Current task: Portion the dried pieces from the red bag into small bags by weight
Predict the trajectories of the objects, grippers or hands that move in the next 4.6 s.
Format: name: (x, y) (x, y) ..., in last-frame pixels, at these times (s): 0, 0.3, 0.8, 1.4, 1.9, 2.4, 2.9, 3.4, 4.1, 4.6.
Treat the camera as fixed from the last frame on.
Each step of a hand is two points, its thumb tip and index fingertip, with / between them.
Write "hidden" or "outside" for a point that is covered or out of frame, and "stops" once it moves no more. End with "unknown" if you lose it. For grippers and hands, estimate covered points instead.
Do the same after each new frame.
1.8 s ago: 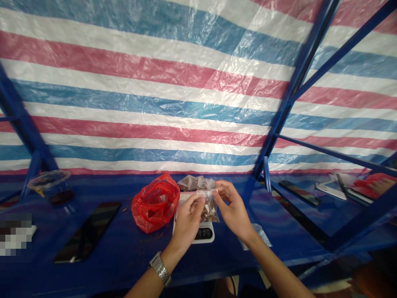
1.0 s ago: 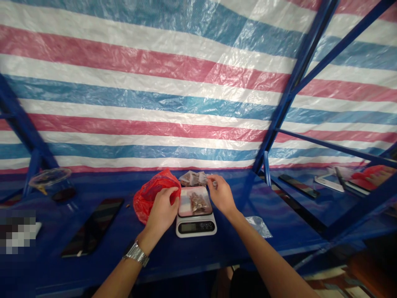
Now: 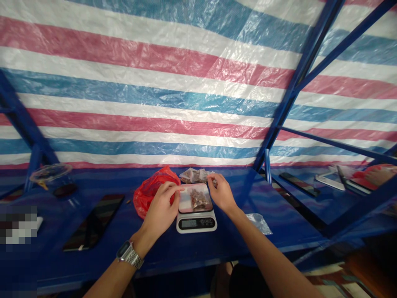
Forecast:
small clear zip bag of dried pieces: (198, 199) (197, 198) (190, 194) (186, 196) (188, 195) (187, 200) (211, 191) (228, 184) stops
small clear zip bag: (259, 223) (259, 223) (259, 223) (259, 223) (259, 223) (259, 223) (259, 223) (259, 223) (240, 207) (164, 193)
left hand: (179, 191)/(185, 191) (182, 194)/(190, 195) (182, 186)/(181, 183) (183, 187)/(185, 187) (184, 187)/(186, 188) (184, 187)/(185, 188) (183, 188)/(182, 178) (181, 190)/(183, 181) (193, 200)/(196, 191) (183, 192)/(181, 181)
right hand: (210, 179)/(206, 178) (204, 182)/(202, 180) (193, 183)/(193, 174) (188, 185)/(189, 175) (189, 184)/(191, 173) (185, 187)/(186, 177) (230, 168)/(232, 167) (237, 202)/(231, 196) (231, 206)/(228, 192) (175, 198)/(176, 180)

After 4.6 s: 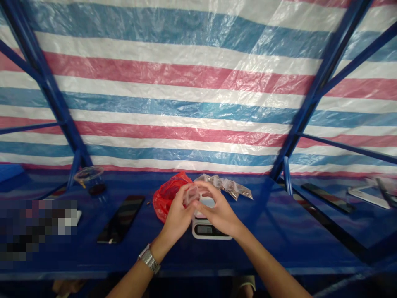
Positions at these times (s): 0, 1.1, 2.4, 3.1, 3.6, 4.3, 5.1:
red plastic bag: (169, 195) (170, 200) (174, 195) (171, 194) (173, 195) (170, 198) (165, 204)
small clear zip bag: (191, 197) (147, 198) (148, 195) (145, 194) (151, 196) hidden (141, 198)
small clear plastic scoop cup: hidden hidden (177, 201) (177, 198) (177, 199) (175, 199) (172, 207)
left hand: (200, 197)/(197, 186) (146, 200)/(150, 200) (160, 203)/(162, 198) (158, 199)/(160, 196) (166, 208)/(157, 197) unknown
right hand: (193, 203)/(193, 185) (180, 193)/(179, 191) (175, 205)/(172, 203) (185, 200)/(179, 194) (182, 202)/(175, 196) (181, 199)/(174, 197) (178, 208)/(171, 206)

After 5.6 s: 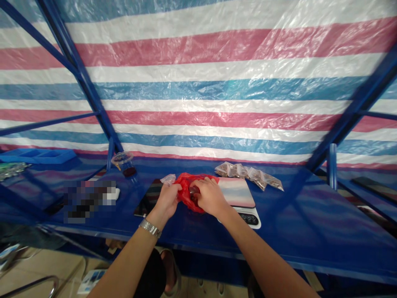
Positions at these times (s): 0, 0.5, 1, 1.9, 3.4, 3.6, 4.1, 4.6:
small clear zip bag: (169, 180) (170, 177) (172, 177) (170, 173) (191, 181) (191, 180) (190, 178) (185, 180)
small clear plastic scoop cup: (195, 193) (200, 188) (197, 189) (201, 173) (193, 177) (193, 174) (195, 171) (207, 162)
left hand: (182, 189)/(179, 184) (182, 187)/(180, 179) (184, 187)/(181, 183) (179, 172)/(177, 169) (198, 181)/(198, 176) (196, 181)/(196, 174) (197, 179)/(195, 170) (191, 169)/(185, 169)
right hand: (197, 194)/(191, 189) (209, 193)/(199, 187) (201, 191)/(194, 185) (204, 177)/(201, 171) (205, 181)/(186, 173) (202, 178)/(186, 171) (202, 175)/(189, 170) (210, 167)/(207, 160)

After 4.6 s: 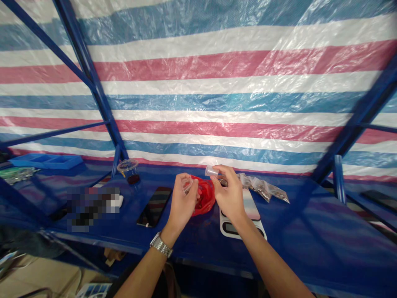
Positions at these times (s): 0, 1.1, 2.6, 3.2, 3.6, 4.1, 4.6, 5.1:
red plastic bag: (202, 197) (197, 192) (197, 194) (198, 191) (192, 193) (196, 188) (194, 188) (197, 190)
small clear zip bag: (189, 190) (179, 194) (180, 198) (180, 196) (175, 200) (176, 193) stops
small clear plastic scoop cup: (212, 171) (200, 199) (203, 198) (206, 192) (201, 190) (197, 195) stops
left hand: (196, 178)/(189, 178) (187, 196)/(180, 188) (189, 198)/(184, 196) (188, 193)/(182, 185) (181, 193)/(177, 187) (185, 195)/(181, 189) (184, 190)/(180, 186) (189, 192)/(183, 187)
right hand: (214, 177)/(211, 170) (206, 203)/(198, 197) (210, 202)/(202, 197) (210, 197)/(202, 191) (208, 194)/(202, 189) (197, 198)/(192, 193) (195, 199)/(189, 192) (199, 199)/(191, 192)

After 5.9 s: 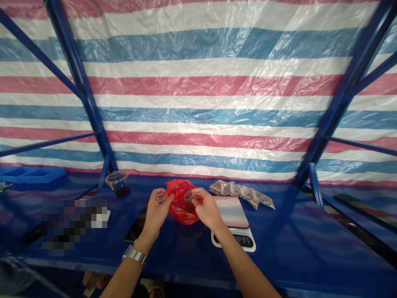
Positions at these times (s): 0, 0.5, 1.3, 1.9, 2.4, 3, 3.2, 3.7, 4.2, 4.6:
red plastic bag: (182, 201) (179, 202) (179, 202) (179, 202) (179, 202) (182, 199) (189, 195) (193, 197) stops
small clear zip bag: (161, 198) (150, 199) (198, 203) (197, 201) (171, 207) (175, 207) (177, 204) (174, 203) (171, 202) (174, 203)
small clear plastic scoop cup: (190, 196) (194, 194) (201, 198) (203, 191) (191, 199) (192, 207) stops
left hand: (174, 193)/(167, 191) (165, 193)/(154, 190) (204, 204)/(201, 194) (205, 199)/(202, 192) (181, 204)/(179, 201) (183, 211)/(177, 203) (182, 211)/(179, 199) (182, 211)/(178, 199) (181, 209)/(176, 196) (183, 210)/(180, 197)
right hand: (195, 201)/(190, 195) (199, 198)/(193, 190) (210, 201)/(196, 194) (214, 199)/(198, 191) (202, 202)/(188, 197) (202, 211)/(189, 206) (201, 211)/(191, 204) (200, 210)/(193, 204) (200, 210)/(192, 203) (198, 211)/(189, 205)

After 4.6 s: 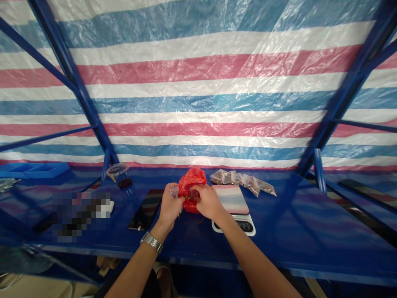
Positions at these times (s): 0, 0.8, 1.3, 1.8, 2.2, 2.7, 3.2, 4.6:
small clear zip bag: (174, 192) (174, 193) (173, 193) (176, 197) (182, 203) (177, 190) (183, 190) (176, 183)
small clear plastic scoop cup: (194, 195) (193, 195) (192, 197) (198, 196) (198, 194) (199, 189) (200, 182) (193, 180)
left hand: (183, 199)/(179, 187) (186, 190)/(179, 187) (185, 191)/(179, 189) (185, 194)/(181, 188) (187, 194)/(185, 188) (187, 190)/(179, 185) (189, 188)/(186, 181) (185, 181)/(180, 178)
right hand: (198, 199)/(189, 194) (195, 198)/(188, 193) (194, 200)/(187, 196) (202, 200)/(197, 194) (203, 199)/(197, 194) (203, 194)/(197, 186) (203, 185)/(198, 179) (197, 182)/(190, 174)

